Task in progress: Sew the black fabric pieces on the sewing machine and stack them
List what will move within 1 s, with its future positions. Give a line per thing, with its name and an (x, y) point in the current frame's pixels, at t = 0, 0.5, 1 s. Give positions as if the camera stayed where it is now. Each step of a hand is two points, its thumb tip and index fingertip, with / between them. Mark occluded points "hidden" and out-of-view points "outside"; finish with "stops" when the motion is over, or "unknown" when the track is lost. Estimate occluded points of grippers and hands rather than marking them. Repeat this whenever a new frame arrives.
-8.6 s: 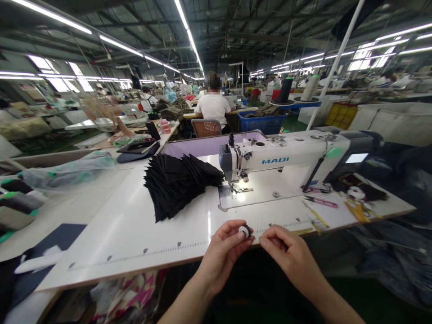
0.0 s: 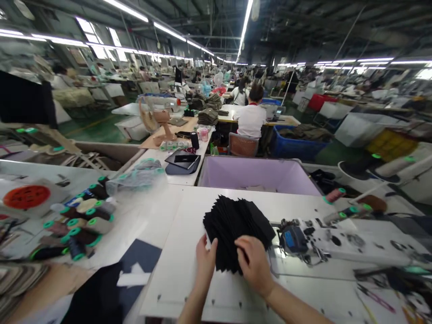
left hand: (211, 239)/(205, 235) (232, 222)/(212, 213) (229, 225)/(211, 215)
right hand: (240, 252)/(234, 245) (252, 225)/(255, 223) (247, 213)/(251, 211)

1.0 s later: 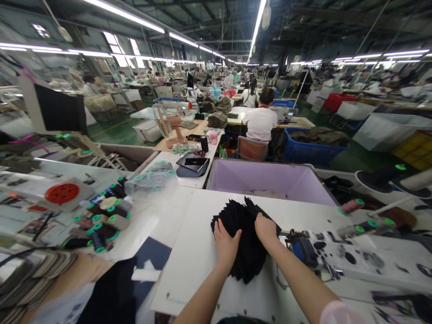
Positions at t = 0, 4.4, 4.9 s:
stack of black fabric pieces: (244, 236) (230, 254) (224, 259)
left hand: (236, 230)/(219, 219) (215, 262)/(203, 258) outside

